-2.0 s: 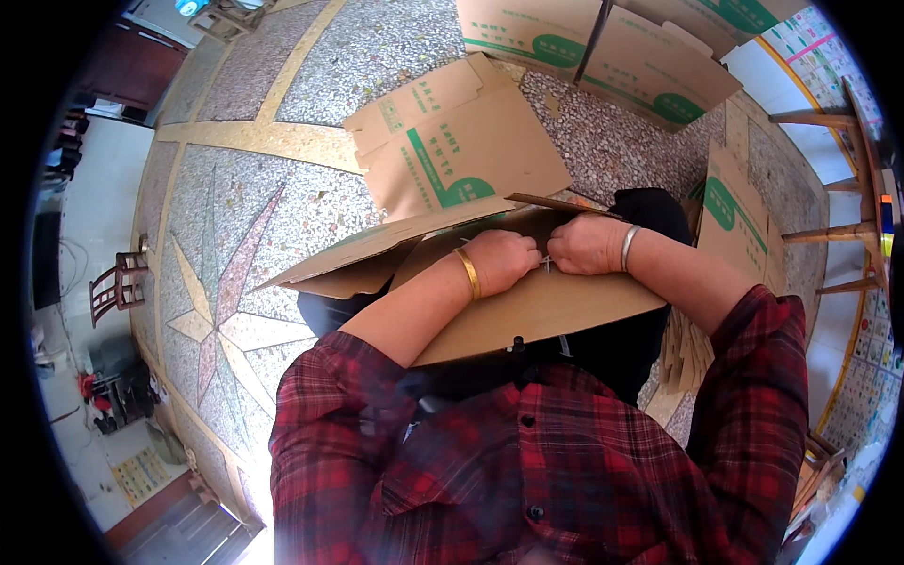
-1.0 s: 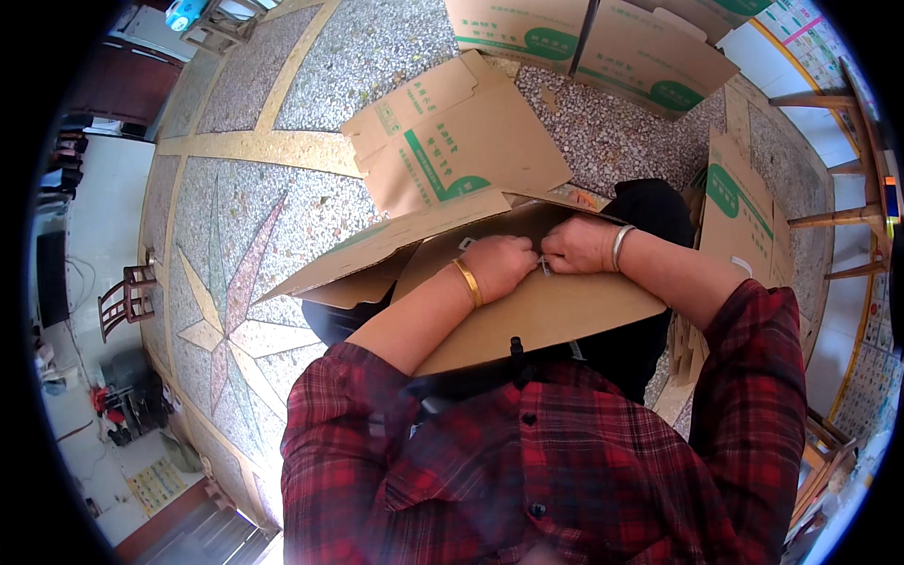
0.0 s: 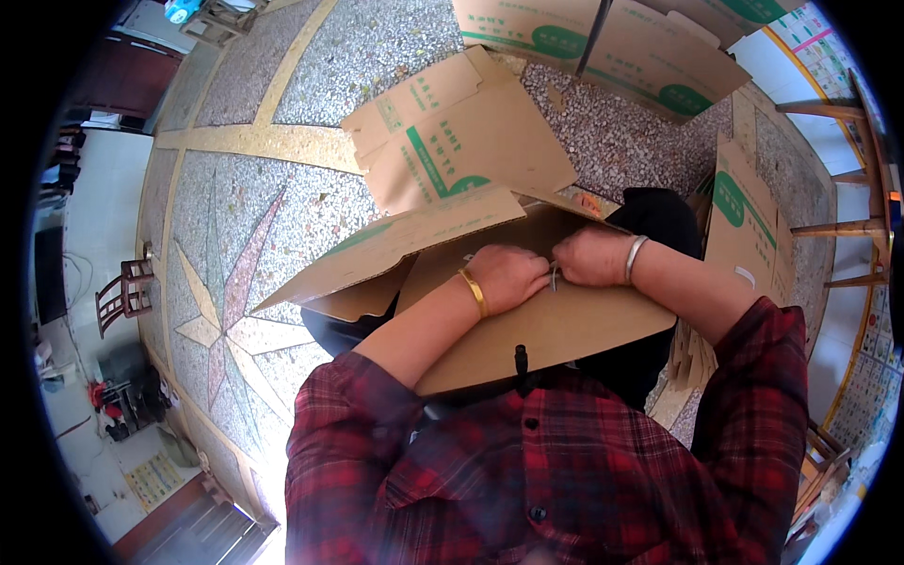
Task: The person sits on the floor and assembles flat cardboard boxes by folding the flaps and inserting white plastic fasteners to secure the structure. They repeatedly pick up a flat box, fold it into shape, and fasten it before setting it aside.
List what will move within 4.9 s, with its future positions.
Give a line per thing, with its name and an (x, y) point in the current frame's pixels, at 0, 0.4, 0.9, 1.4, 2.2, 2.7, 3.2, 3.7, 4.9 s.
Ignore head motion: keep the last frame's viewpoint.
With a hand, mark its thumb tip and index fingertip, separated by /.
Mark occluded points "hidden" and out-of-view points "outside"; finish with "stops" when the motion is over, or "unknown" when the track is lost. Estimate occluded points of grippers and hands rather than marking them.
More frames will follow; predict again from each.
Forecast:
flat cardboard box with green print: (487, 290) (489, 293) (479, 275) (472, 282) (491, 186) (524, 189) (528, 192) (515, 192) (535, 190)
white plastic handle strap: (554, 278) (565, 265) (543, 247) (526, 259) (545, 134) (570, 185) (600, 191) stops
white plastic slotted fastener plate: (549, 270) (517, 276) (506, 263) (489, 256) hidden hidden hidden hidden hidden
left hand: (540, 281)/(532, 277) (484, 281)/(491, 276) (473, 271)/(483, 266) (461, 261)/(457, 259) (474, 191)/(476, 191) (516, 171)/(523, 169) (500, 188)/(511, 186) (501, 181)/(514, 180) (524, 192)/(544, 194)
right hand: (569, 269)/(573, 266) (597, 269)/(603, 268) (557, 341)/(547, 330) (552, 297)/(547, 288) (552, 155)/(556, 147) (575, 202)/(571, 185) (563, 235)/(569, 224) (558, 220)/(568, 223) (559, 243)/(562, 239)

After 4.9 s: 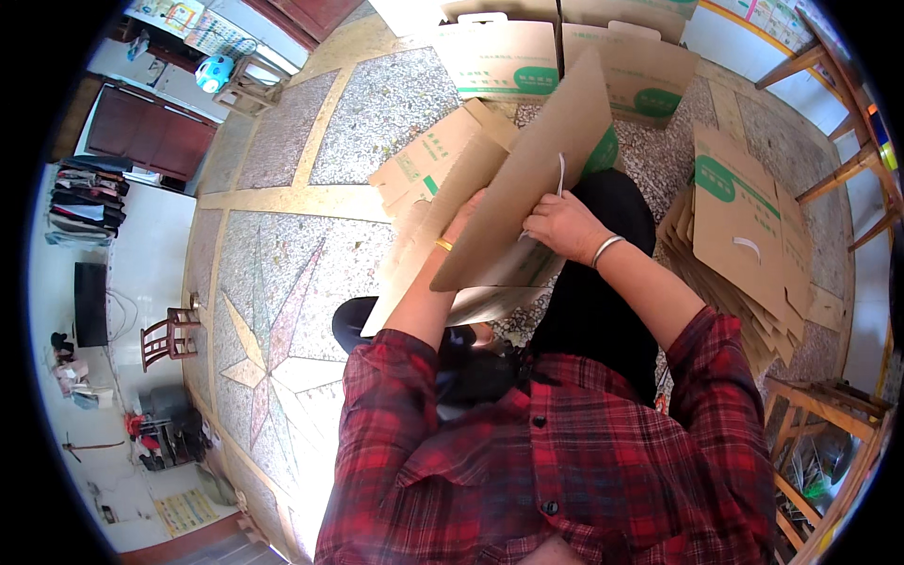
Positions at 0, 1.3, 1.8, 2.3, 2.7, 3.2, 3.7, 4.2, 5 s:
white plastic handle strap: (561, 181) (564, 187) (577, 182) (582, 182) (583, 186) (587, 181) (593, 189) (596, 187) hidden
left hand: (497, 193)/(514, 193) (503, 202)/(517, 196) (520, 216)/(525, 195) (525, 208)/(532, 199) (539, 222)/(539, 212) (547, 218)/(546, 213) (549, 220)/(546, 215) (549, 218)/(551, 213) (557, 226)/(556, 221)
right hand: (536, 231)/(538, 228) (548, 234)/(527, 213) (551, 223)/(537, 208) (555, 217)/(561, 212) (550, 217)/(556, 210) (563, 224)/(563, 212) (563, 231)/(567, 233) (564, 226)/(565, 228) (577, 226)/(572, 220)

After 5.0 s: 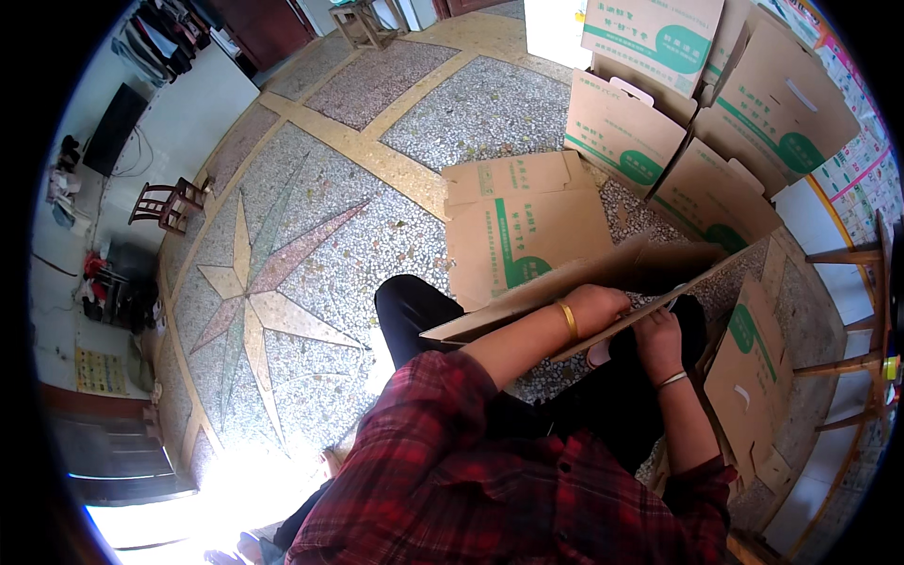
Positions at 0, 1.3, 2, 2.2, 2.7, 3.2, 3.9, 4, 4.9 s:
flat cardboard box with green print: (600, 280) (635, 295) (637, 292) (651, 291) (646, 308) (681, 229) (790, 350) (783, 349) (755, 350)
white plastic handle strap: hidden (691, 276) hidden hidden hidden (767, 302) (786, 385) (777, 384) (747, 364)
left hand: (625, 319)/(623, 314) (622, 332)/(636, 321) (632, 334)/(643, 312) (625, 365)/(637, 327) (602, 349)/(619, 326) (545, 258)/(562, 226) (545, 263)/(554, 261) (543, 263)/(552, 260) (487, 245)/(494, 245)
right hand: (638, 326)/(636, 320) (697, 334)/(704, 299) (688, 316)/(683, 293) (688, 305)/(688, 280) (657, 314)/(647, 295) (788, 298)/(794, 287) (800, 437)/(799, 431) (790, 437)/(789, 432) (760, 354)/(753, 361)

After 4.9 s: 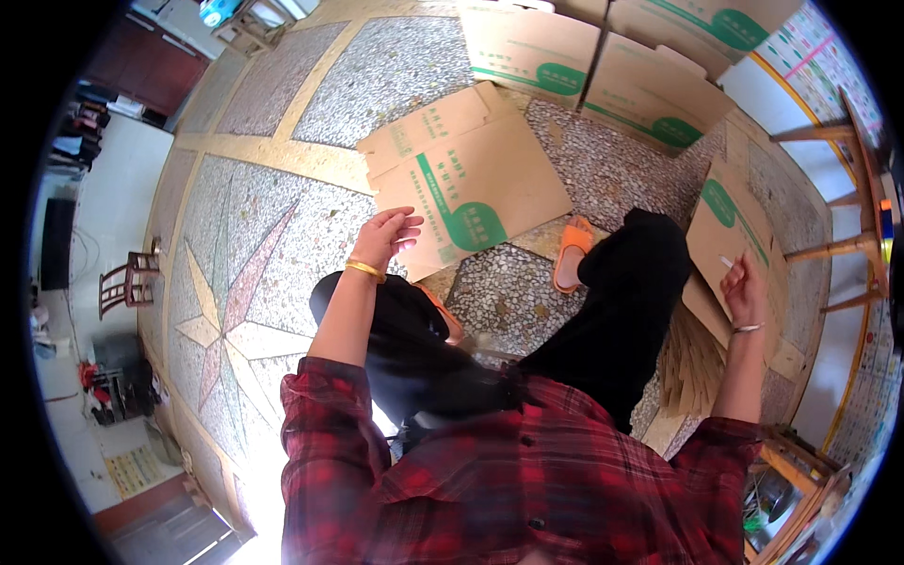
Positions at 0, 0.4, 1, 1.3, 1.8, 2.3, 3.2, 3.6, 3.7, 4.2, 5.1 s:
flat cardboard box with green print: (463, 177) (463, 177) (465, 182) (463, 183) (453, 174) (421, 151) (449, 166) (427, 125) (423, 112) (456, 75) (412, 108)
left hand: (404, 213)/(414, 209) (389, 207)/(399, 204) (398, 210)/(409, 209) (404, 208)/(414, 206) (389, 205)/(401, 206) (356, 197)/(375, 196) (324, 207)/(332, 195) (279, 232)/(295, 205) (273, 236)/(293, 204) (305, 222)/(324, 207) (331, 210)/(330, 205)
right hand: (746, 255)/(739, 265) (566, 154)/(559, 159) (537, 222)/(540, 237) (541, 224)/(537, 235) (526, 192)/(518, 195) (526, 155)/(518, 153) (553, 230)/(552, 233) (583, 191)/(564, 186) (589, 182)/(572, 174) (626, 166)/(608, 151) (569, 110)/(562, 109)

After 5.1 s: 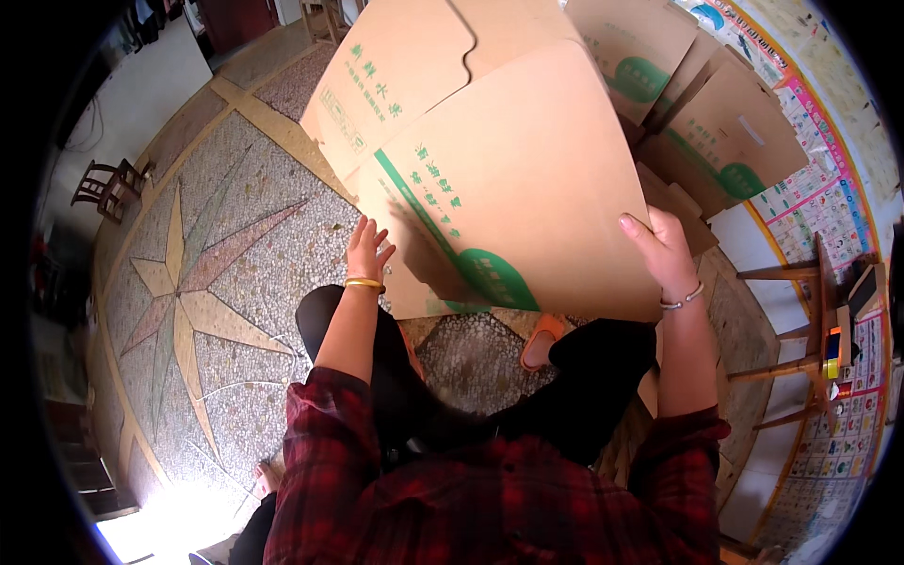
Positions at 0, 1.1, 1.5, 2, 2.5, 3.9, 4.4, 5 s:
flat cardboard box with green print: (494, 169) (486, 248) (496, 248) (498, 250) (480, 254) (494, 221) (498, 221) (482, 223)
left hand: (370, 222)/(363, 218) (434, 208)/(407, 175) (453, 220)/(439, 190) (457, 225)/(450, 212) (340, 233)/(354, 231) (335, 392)/(327, 383) (339, 387)/(339, 388) (341, 384)/(343, 384)
right hand: (623, 220)/(614, 217) (545, 248)/(556, 244) (558, 247)/(553, 232) (581, 268)/(587, 259) (573, 270)/(578, 266) (632, 243)/(639, 239) (633, 248)/(641, 244) (617, 255)/(622, 249)

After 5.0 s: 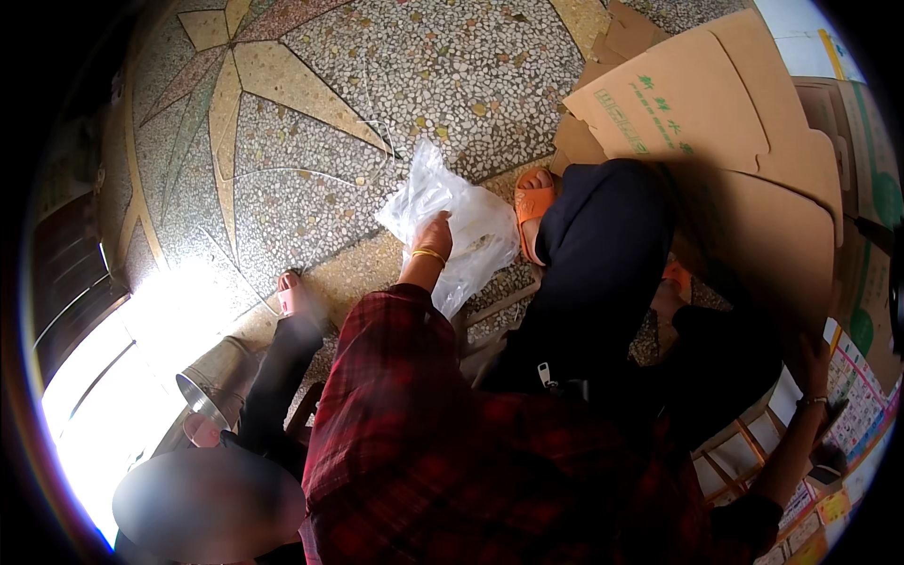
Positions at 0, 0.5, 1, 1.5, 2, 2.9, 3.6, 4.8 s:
flat cardboard box with green print: (727, 167) (727, 169) (732, 167) (734, 168) (736, 174) (757, 298) (768, 338) (754, 317)
white plastic handle strap: hidden hidden hidden hidden (475, 224) (786, 395) (790, 376) (798, 404)
white plastic slotted fastener plate: hidden hidden hidden hidden hidden (754, 421) (712, 382) (771, 324)
left hand: (446, 218)/(446, 215) (475, 219)/(468, 214) (483, 244)/(481, 233) (472, 233)/(470, 234) (485, 235)/(484, 234) (763, 416)/(764, 421) (739, 382)/(746, 373) (776, 326)/(774, 301)
right hand: (802, 337)/(803, 329) (801, 340)/(801, 330) (805, 335)/(804, 330) (805, 338)/(805, 331) (801, 339)/(803, 330) (775, 385)/(785, 370) (811, 391)/(807, 373) (821, 399)/(831, 375)

